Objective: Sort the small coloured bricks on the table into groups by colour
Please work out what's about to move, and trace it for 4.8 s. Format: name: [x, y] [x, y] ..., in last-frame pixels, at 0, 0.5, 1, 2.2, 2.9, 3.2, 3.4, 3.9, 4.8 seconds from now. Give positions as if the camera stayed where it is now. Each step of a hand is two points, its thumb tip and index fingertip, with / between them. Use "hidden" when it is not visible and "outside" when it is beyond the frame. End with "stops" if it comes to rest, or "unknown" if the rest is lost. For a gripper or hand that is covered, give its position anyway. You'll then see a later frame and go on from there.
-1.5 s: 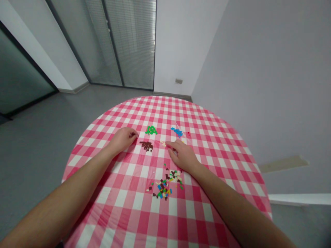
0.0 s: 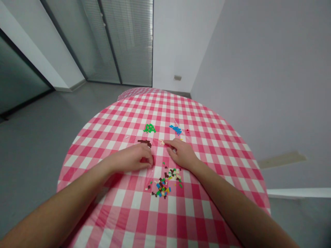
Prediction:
small pink brick: [153, 170] [155, 170] [146, 148] [133, 134] [136, 134] hidden hidden hidden hidden
left hand: [152, 164]/[152, 169] [154, 171]/[154, 176] [143, 148]/[145, 150] [132, 135]/[133, 135] [137, 134]/[137, 134] [142, 139]/[144, 138] [149, 148]/[153, 150] [160, 157]/[162, 158] [162, 158]/[163, 160]
right hand: [169, 148]/[164, 142] [169, 148]/[163, 141] [169, 148]/[164, 140] [171, 148]/[169, 132] [170, 148]/[167, 134] [167, 155]/[166, 156] [165, 163]/[163, 164] [163, 158]/[158, 159] [169, 148]/[165, 147]

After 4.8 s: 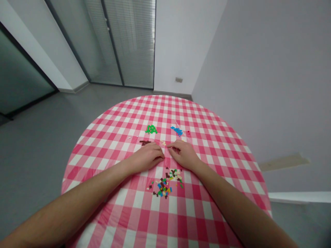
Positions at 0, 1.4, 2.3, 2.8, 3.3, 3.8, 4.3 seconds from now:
small dark brown brick: [167, 168] [167, 168] hidden hidden hidden [162, 162] [162, 158]
left hand: [163, 158]/[164, 160] [144, 135]/[146, 127] [157, 154]/[163, 156] [166, 158]/[166, 160] [152, 155]/[156, 158] [140, 151]/[140, 154] [141, 150]/[143, 154]
right hand: [170, 149]/[166, 148] [169, 164]/[165, 166] [166, 160]/[163, 160] [172, 156]/[167, 157] [169, 172]/[165, 174] [164, 161]/[164, 163] [165, 156]/[165, 159]

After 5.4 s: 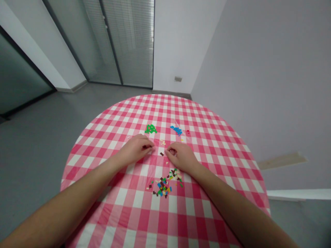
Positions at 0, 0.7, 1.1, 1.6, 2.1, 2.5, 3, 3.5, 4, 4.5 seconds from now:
small dark brown brick: [162, 154] [156, 154] [151, 151] hidden hidden hidden hidden hidden hidden hidden
small cream brick: [167, 163] [168, 153] [170, 148] [166, 144] [165, 144] [165, 144] [165, 144] hidden hidden hidden
small green brick: hidden hidden hidden hidden hidden [177, 171] [170, 158] [168, 156] [164, 160] [143, 133]
left hand: [153, 148]/[154, 150] [155, 154]/[155, 158] [147, 151]/[148, 157] [150, 152]/[152, 155] [153, 155]/[154, 159] [154, 154]/[155, 159] [155, 156]/[156, 161] [163, 159]/[167, 158] [165, 160]/[164, 162] [143, 129]/[142, 132]
right hand: [166, 152]/[168, 155] [168, 153]/[169, 154] [172, 148]/[171, 149] [168, 146]/[168, 148] [177, 162]/[172, 164] [180, 174]/[175, 173] [170, 156]/[169, 157] [172, 153]/[168, 154] [170, 153]/[169, 154] [169, 153]/[165, 153]

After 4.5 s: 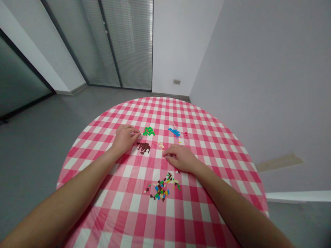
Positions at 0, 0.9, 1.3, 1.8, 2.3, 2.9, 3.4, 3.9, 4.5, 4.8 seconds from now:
small pink brick: hidden hidden hidden [169, 154] [169, 155] [168, 162] [166, 154] [161, 154] [133, 134] [134, 139]
left hand: [140, 132]/[140, 134] [137, 138]/[142, 129] [138, 139]/[144, 130] [146, 145]/[151, 146] [147, 149]/[153, 151] [144, 146]/[150, 146] [130, 133]/[136, 129] [159, 156]/[161, 155] [134, 135]/[134, 136] [133, 138]/[133, 140]
right hand: [167, 156]/[163, 156] [165, 155]/[161, 149] [178, 170]/[173, 169] [171, 155]/[169, 156] [173, 157]/[173, 160] [170, 163]/[172, 165] [168, 155]/[166, 156] [161, 155]/[168, 153] [171, 171]/[167, 173] [171, 171]/[167, 174]

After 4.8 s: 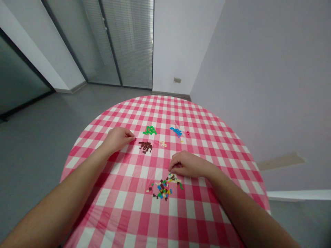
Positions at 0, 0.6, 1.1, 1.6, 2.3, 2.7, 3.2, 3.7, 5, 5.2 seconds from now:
small dark brown brick: [170, 172] [164, 158] [160, 160] [157, 157] [149, 154] hidden hidden hidden hidden hidden
thin dark brown brick: hidden hidden [170, 175] [169, 175] [163, 157] [159, 156] [158, 156] [155, 151] hidden hidden
small pink brick: hidden hidden hidden hidden hidden hidden [166, 173] [167, 156] [164, 155] [156, 147]
left hand: [135, 137]/[134, 139] [138, 137]/[136, 140] [161, 161]/[161, 160] [158, 156]/[157, 158] [148, 154]/[145, 160] [153, 154]/[154, 156] [158, 155]/[158, 159] [154, 150]/[153, 154] [162, 157]/[163, 158] [154, 147]/[155, 150]
right hand: [173, 170]/[169, 174] [168, 159]/[164, 160] [175, 171]/[169, 173] [175, 173]/[170, 175] [167, 157]/[163, 156] [165, 160]/[160, 159] [169, 175]/[165, 176] [170, 158]/[166, 159] [164, 157]/[168, 154] [166, 164]/[166, 164]

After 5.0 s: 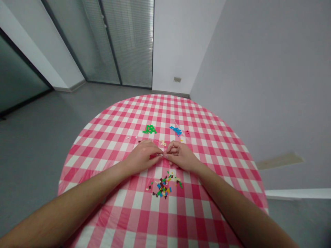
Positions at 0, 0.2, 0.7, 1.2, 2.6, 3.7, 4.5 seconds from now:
small pink brick: [163, 154] [156, 146] [133, 134] [137, 138] hidden hidden hidden
small green brick: hidden [168, 172] [168, 172] [165, 169] [144, 133] stops
small pale yellow brick: hidden hidden hidden hidden [170, 173] [169, 171] [184, 142]
left hand: [162, 155]/[163, 157] [154, 146]/[155, 149] [134, 133]/[133, 135] [136, 138]/[136, 140] [143, 134]/[144, 135] [143, 137]/[147, 139] [143, 138]/[147, 139]
right hand: [164, 155]/[168, 153] [166, 163]/[166, 162] [169, 168]/[167, 173] [170, 169]/[167, 173] [166, 152]/[167, 151] [175, 170]/[170, 174] [188, 143]/[182, 138]

